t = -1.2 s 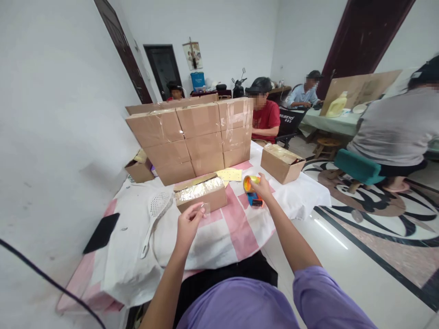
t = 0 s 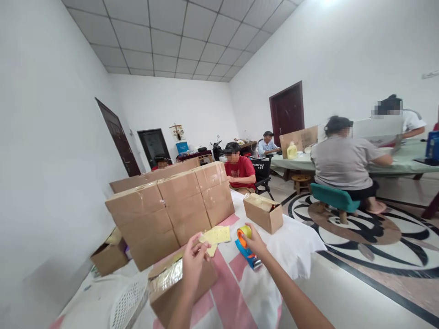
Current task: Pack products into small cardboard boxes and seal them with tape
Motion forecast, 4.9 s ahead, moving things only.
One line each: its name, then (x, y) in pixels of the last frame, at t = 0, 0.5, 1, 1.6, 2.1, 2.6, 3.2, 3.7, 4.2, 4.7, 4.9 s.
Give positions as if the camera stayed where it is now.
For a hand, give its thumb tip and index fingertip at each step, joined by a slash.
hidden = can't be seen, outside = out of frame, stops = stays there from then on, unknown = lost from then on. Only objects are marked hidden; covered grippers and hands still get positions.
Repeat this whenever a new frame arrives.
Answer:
small cardboard box: (175, 285) (175, 285) (175, 285) (178, 277) (179, 282) (178, 300) (302, 240) (270, 220) (263, 208) stops
strip of clear tape: (204, 247) (203, 255) (188, 257) (172, 265) hidden hidden hidden hidden hidden hidden hidden
left hand: (207, 242)/(201, 236) (203, 262)/(195, 247) (183, 274)/(180, 265) (176, 287)/(171, 265) (176, 289)/(179, 275) (162, 317)/(169, 302) (285, 229)/(293, 226) (252, 255)/(255, 257) outside (99, 256)/(97, 257) (101, 259)/(99, 260)
right hand: (242, 234)/(244, 226) (211, 250)/(209, 252) (195, 245)/(197, 250) (176, 257)/(177, 259) (179, 262)/(184, 246) outside/(211, 260) (313, 257)/(336, 230) (277, 227)/(288, 208) (210, 228)/(214, 213) (103, 256)/(121, 238) unknown

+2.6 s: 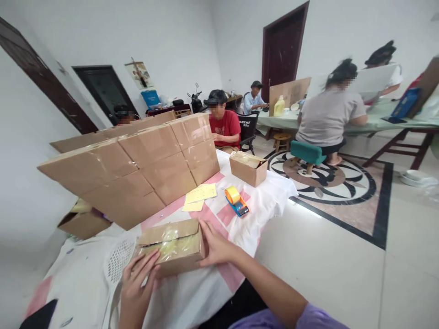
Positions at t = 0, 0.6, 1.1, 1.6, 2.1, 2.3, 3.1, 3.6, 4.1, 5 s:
small cardboard box: (171, 248) (282, 190) (254, 175) (248, 165) stops
small cardboard box: (84, 222) (84, 222) (84, 222) (84, 222) (79, 216) (87, 213) (70, 259) (160, 246) (154, 228) (169, 243)
green and white product carton: hidden hidden hidden hidden hidden (71, 229) (113, 230) (149, 231) (90, 232) (157, 201)
left hand: (157, 266)/(161, 254) (273, 184)/(280, 180) (240, 207)/(243, 208) (11, 324)/(45, 309) (72, 223)/(70, 223) (77, 224)/(75, 225) unknown
right hand: (200, 273)/(200, 216) (294, 204)/(319, 181) (262, 182)/(275, 164) (196, 187)/(200, 172) (76, 222)/(94, 203) unknown

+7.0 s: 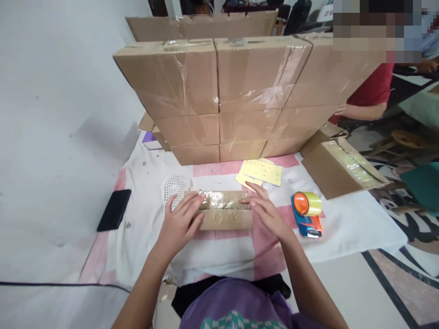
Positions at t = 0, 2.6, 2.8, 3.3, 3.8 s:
orange and blue tape dispenser: (307, 214) (325, 233) (297, 210) stops
small cardboard box: (224, 210) (218, 199) stops
strip of clear tape: hidden (240, 247) (228, 218) (226, 214) (215, 198)
left hand: (200, 213)/(203, 195) (244, 240)/(242, 238) (239, 226)/(233, 210) (228, 222)/(217, 196) (213, 211)/(201, 189)
right hand: (250, 202)/(240, 198) (359, 233)/(332, 225) (307, 202)/(300, 199) (231, 214)/(230, 213) (225, 191)/(224, 197)

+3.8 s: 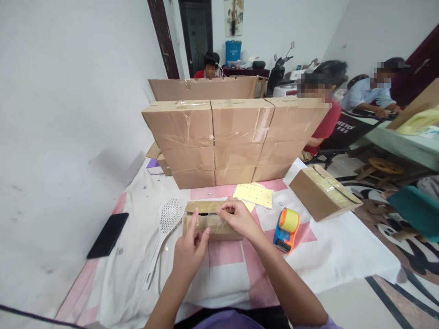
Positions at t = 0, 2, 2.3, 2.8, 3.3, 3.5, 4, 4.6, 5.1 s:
small cardboard box: (213, 220) (241, 219) (362, 279) (339, 231) (322, 215) (317, 210) (316, 187) stops
small cardboard box: (160, 158) (160, 158) (160, 158) (160, 158) (160, 158) (160, 158) (160, 158) (161, 152) (166, 148)
right hand: (218, 210)/(217, 216) (281, 279)/(299, 235) outside (373, 262)/(406, 256) unknown

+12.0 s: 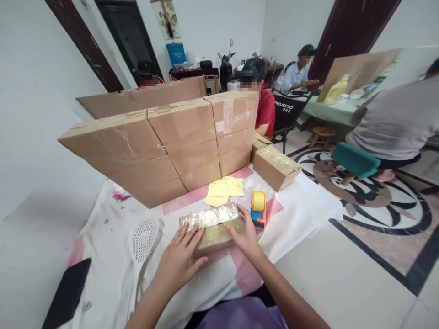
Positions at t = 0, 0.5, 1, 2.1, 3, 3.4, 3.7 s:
orange and blue tape dispenser: (258, 209) (257, 210) (266, 220) (261, 253) (272, 263) (310, 243) (259, 214)
small cardboard box: (213, 228) (215, 226) (215, 230) (216, 238) stops
strip of clear tape: hidden hidden hidden hidden (270, 315) (205, 309) (207, 282)
left hand: (203, 255)/(204, 230) (210, 246)/(212, 225) (209, 243)/(211, 228) (257, 282)/(255, 264) (274, 307)/(278, 325) (199, 310)/(207, 304) (207, 287)/(205, 264)
right hand: (228, 224)/(236, 205) (261, 207)/(266, 199) (268, 213)/(264, 210) (269, 258)/(259, 247) (286, 250)/(279, 253) (324, 234)/(306, 229) (258, 207)/(257, 204)

